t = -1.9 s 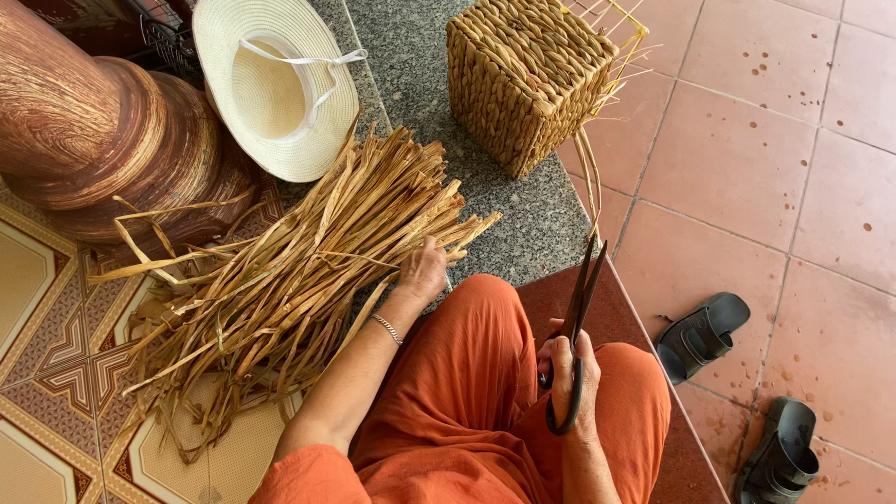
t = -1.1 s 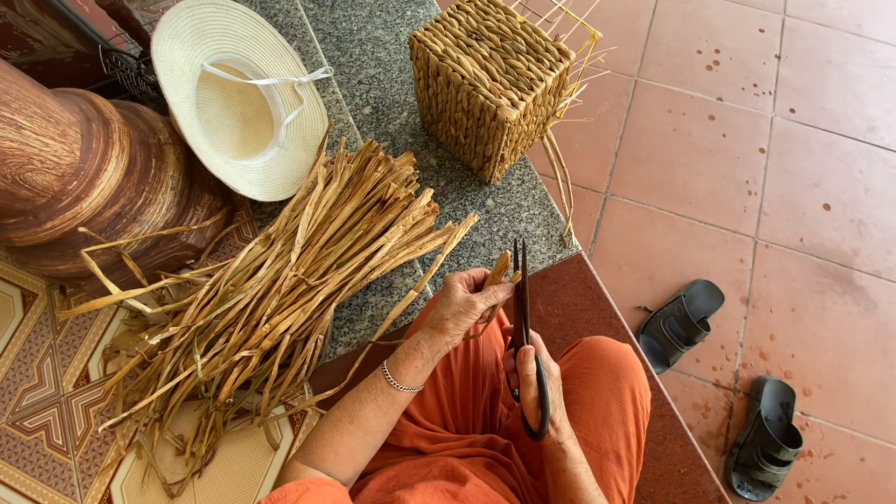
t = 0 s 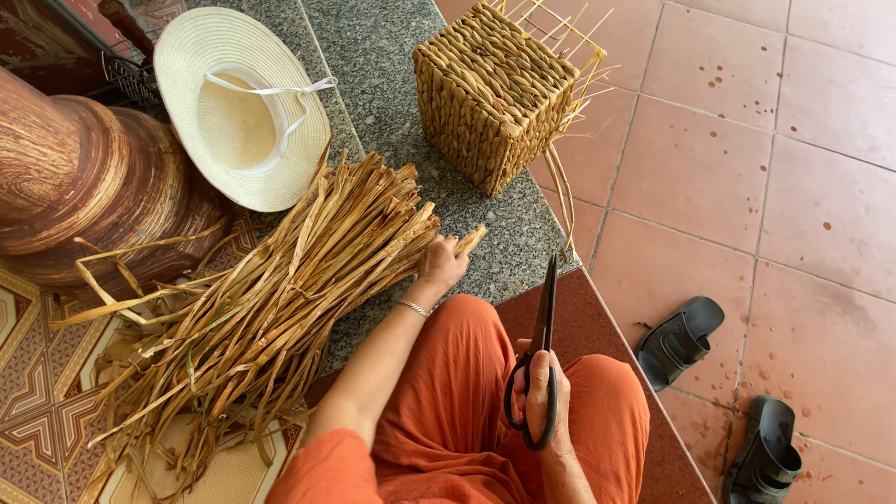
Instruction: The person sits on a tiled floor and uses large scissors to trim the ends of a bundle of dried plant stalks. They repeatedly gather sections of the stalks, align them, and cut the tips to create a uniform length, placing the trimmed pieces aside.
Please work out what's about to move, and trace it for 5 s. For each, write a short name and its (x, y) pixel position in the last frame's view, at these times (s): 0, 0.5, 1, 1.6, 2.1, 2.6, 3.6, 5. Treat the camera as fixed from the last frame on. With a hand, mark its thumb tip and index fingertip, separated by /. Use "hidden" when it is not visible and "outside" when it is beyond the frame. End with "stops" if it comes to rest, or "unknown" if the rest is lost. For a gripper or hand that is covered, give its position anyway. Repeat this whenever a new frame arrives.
large black scissors: (540, 350) (519, 344) (523, 347) (551, 336) (540, 335) (503, 340) (535, 324) (518, 336)
small bundle of dried stalks: (459, 249) (474, 302) (484, 310) (404, 240) (433, 254) (457, 285) (408, 234) (472, 280)
left hand: (460, 253)/(456, 246) (496, 294)/(495, 300) (507, 296)/(510, 298) (428, 228)/(430, 231) (433, 250)/(435, 262) (486, 279)/(483, 286) (421, 238)/(413, 239) (502, 282)/(504, 282)
right hand: (545, 352)/(520, 347) (524, 351)/(511, 329) (524, 353)/(513, 337) (560, 341)/(531, 333) (552, 337)/(520, 327) (509, 344)/(495, 326) (532, 329)/(524, 319) (516, 343)/(512, 326)

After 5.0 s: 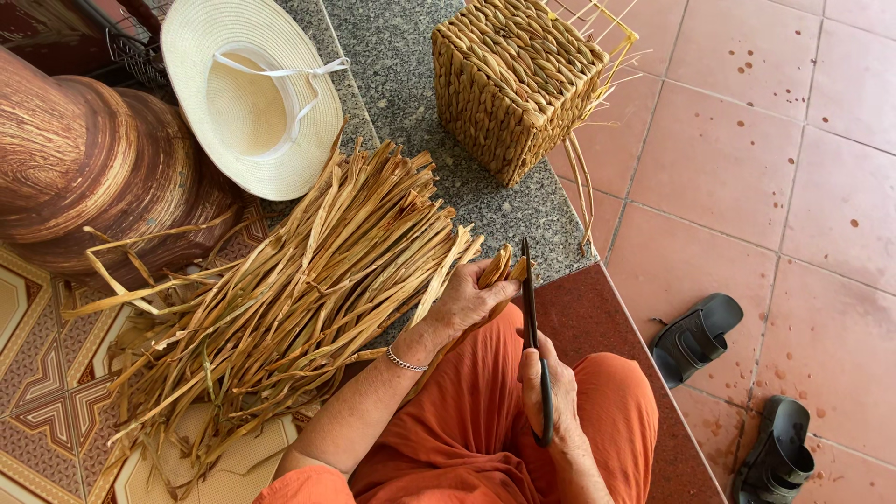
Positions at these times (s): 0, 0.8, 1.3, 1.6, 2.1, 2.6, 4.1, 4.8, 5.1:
large black scissors: (532, 340) (563, 338) (553, 345) (529, 348) (537, 348) (566, 343) (545, 346) (572, 343) (557, 345)
small bundle of dried stalks: (486, 280) (426, 240) (447, 253) (462, 298) (484, 309) (459, 293) (467, 338) (415, 290) (444, 254)
left hand: (517, 283)/(519, 283) (442, 244)/(435, 242) (452, 258)/(453, 261) (502, 273)/(496, 272) (519, 292)/(519, 290) (494, 265)/(496, 263) (520, 320)/(497, 325) (461, 237)/(458, 241) (448, 259)/(445, 265)
right hand: (530, 348)/(525, 328) (568, 342)/(543, 336) (555, 349)/(533, 339) (534, 353)/(525, 331) (538, 351)/(528, 340) (576, 351)/(542, 340) (548, 349)/(533, 339) (575, 348)/(550, 341) (556, 348)/(537, 346)

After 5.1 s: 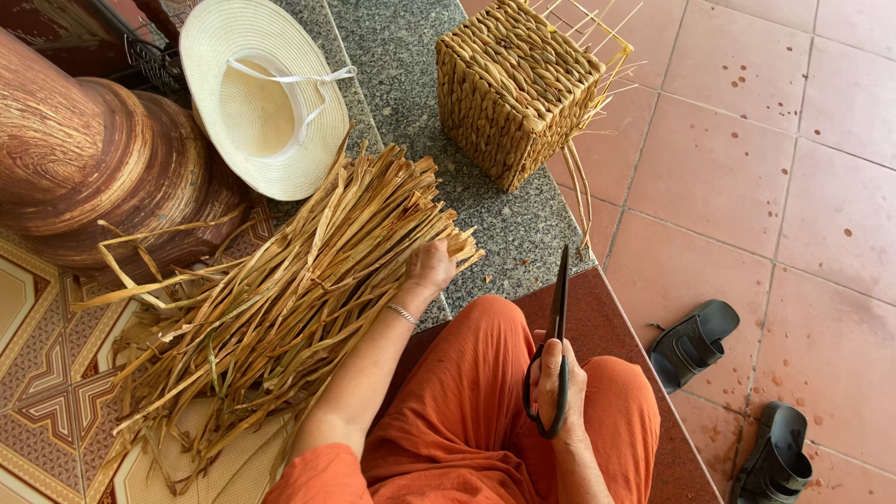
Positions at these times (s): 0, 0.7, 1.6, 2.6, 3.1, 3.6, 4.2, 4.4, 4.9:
large black scissors: (556, 337) (540, 342) (522, 344) (561, 337) (532, 341) (533, 342) (527, 345) (542, 341) (567, 338)
small bundle of dried stalks: (445, 252) (446, 251) (463, 331) (456, 260) (448, 313) (461, 328) (464, 322) (456, 319) (446, 252)
left hand: (449, 257)/(447, 263) (448, 240)/(446, 241) (512, 299)/(502, 304) (456, 267)/(461, 272) (494, 282)/(486, 285) (509, 297)/(504, 300) (514, 286)/(513, 288) (507, 274)/(509, 273) (456, 247)/(455, 252)
right hand: (554, 340)/(536, 339) (536, 343)/(525, 340) (526, 349)/(516, 337) (569, 342)/(540, 332) (537, 346)/(523, 332) (536, 349)/(524, 332) (522, 352)/(522, 341) (538, 346)/(526, 340) (572, 342)/(545, 336)

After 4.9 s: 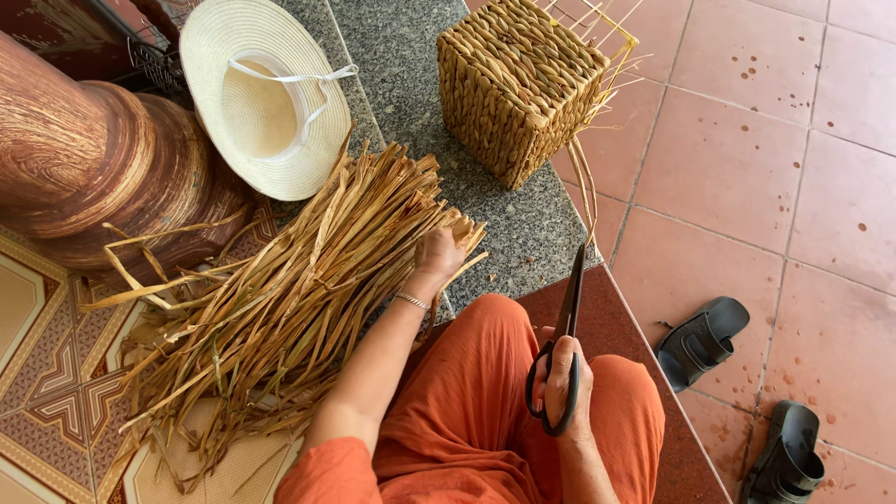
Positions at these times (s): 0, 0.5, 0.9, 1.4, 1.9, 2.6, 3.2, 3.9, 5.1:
large black scissors: (566, 336) (550, 337) (516, 336) (520, 329) (555, 311) (584, 320) (537, 326) (531, 333) (619, 347)
small bundle of dried stalks: (445, 252) (440, 265) (425, 316) (438, 319) (443, 307) (485, 278) (454, 286) (469, 304) (439, 353)
left hand: (456, 247)/(455, 252) (460, 256)/(457, 254) (469, 280)/(474, 275) (485, 278)/(486, 275) (491, 256)/(494, 256) (495, 291)/(487, 282) (494, 256)/(496, 256) (517, 267)/(523, 262) (491, 293)/(490, 289)
right hand: (570, 340)/(544, 335) (557, 339)/(532, 332) (520, 341)/(510, 321) (514, 335)/(515, 322) (552, 313)/(535, 315) (586, 320)/(566, 317) (540, 328)/(526, 318) (526, 334)/(529, 325) (637, 351)/(596, 339)

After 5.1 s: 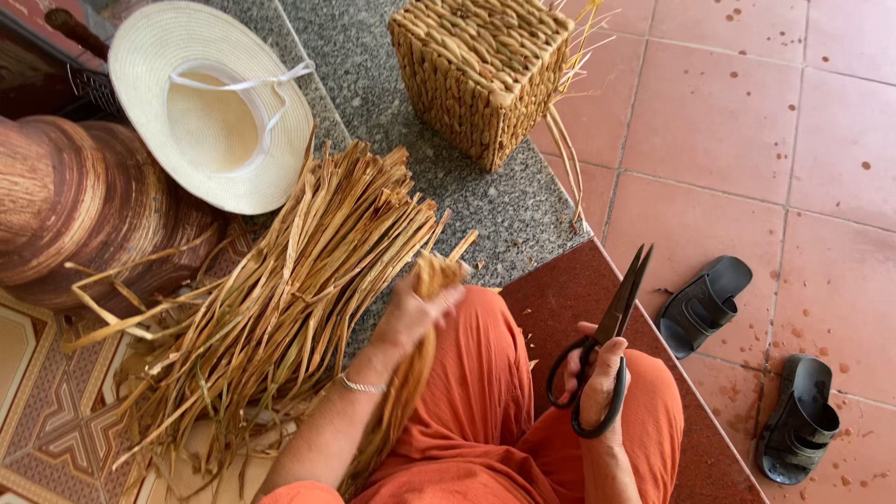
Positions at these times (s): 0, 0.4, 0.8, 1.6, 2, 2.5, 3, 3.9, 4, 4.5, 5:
large black scissors: (605, 337) (573, 336) (560, 349) (533, 376) (535, 371) (592, 358) (566, 358) (548, 360) (546, 361) (556, 359) (615, 301)
small bundle of dried stalks: (413, 357) (463, 247) (440, 301) (460, 351) (463, 353) (395, 303) (442, 250) (444, 353) (451, 346) (462, 348) (500, 355)
left hand: (464, 290)/(464, 286) (469, 251)/(466, 248) (484, 260)/(483, 257) (518, 312)/(521, 300) (519, 315)/(524, 301) (431, 236)/(421, 240) (436, 244)/(441, 247) (495, 318)/(498, 311) (509, 304)/(505, 303) (533, 300)/(530, 301) (620, 299)/(588, 230)
right hand: (622, 341)/(581, 329) (587, 339)/(553, 329) (569, 350)/(541, 340) (533, 395)/(531, 353) (533, 382)/(529, 357) (602, 363)/(568, 349) (569, 360)/(547, 354) (546, 370)/(538, 348) (539, 372)/(540, 352) (552, 369)/(537, 357) (538, 340)/(559, 288)

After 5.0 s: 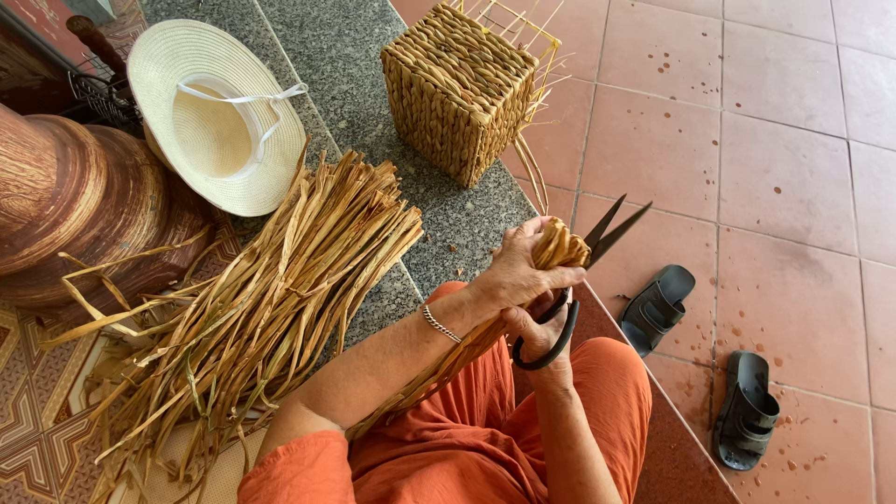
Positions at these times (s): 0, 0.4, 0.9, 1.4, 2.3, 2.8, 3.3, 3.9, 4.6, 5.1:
large black scissors: (574, 273) (613, 280) (640, 271) (611, 332) (578, 340) (598, 341) (534, 346) (538, 345) (533, 343) (540, 346)
small bundle of dried stalks: (480, 333) (503, 326) (510, 286) (345, 104) (352, 227) (374, 234) (386, 238) (390, 241) (379, 239) (380, 241)
left hand: (579, 275)/(549, 223) (512, 310)/(509, 240) (476, 323)/(469, 330) (409, 80)/(396, 49) (323, 204)/(356, 199) (343, 209)/(373, 207) (357, 215)/(386, 210) (356, 220)/(384, 213) (340, 218)/(370, 212) (344, 219)/(373, 214)
right hand: (513, 311)/(527, 269) (555, 290)/(562, 279) (584, 271)/(595, 264) (608, 341)/(584, 322) (592, 356)/(562, 322) (609, 351)/(572, 332) (553, 357)/(515, 335) (540, 348)/(517, 344) (531, 349)/(527, 330) (544, 350)/(522, 346)

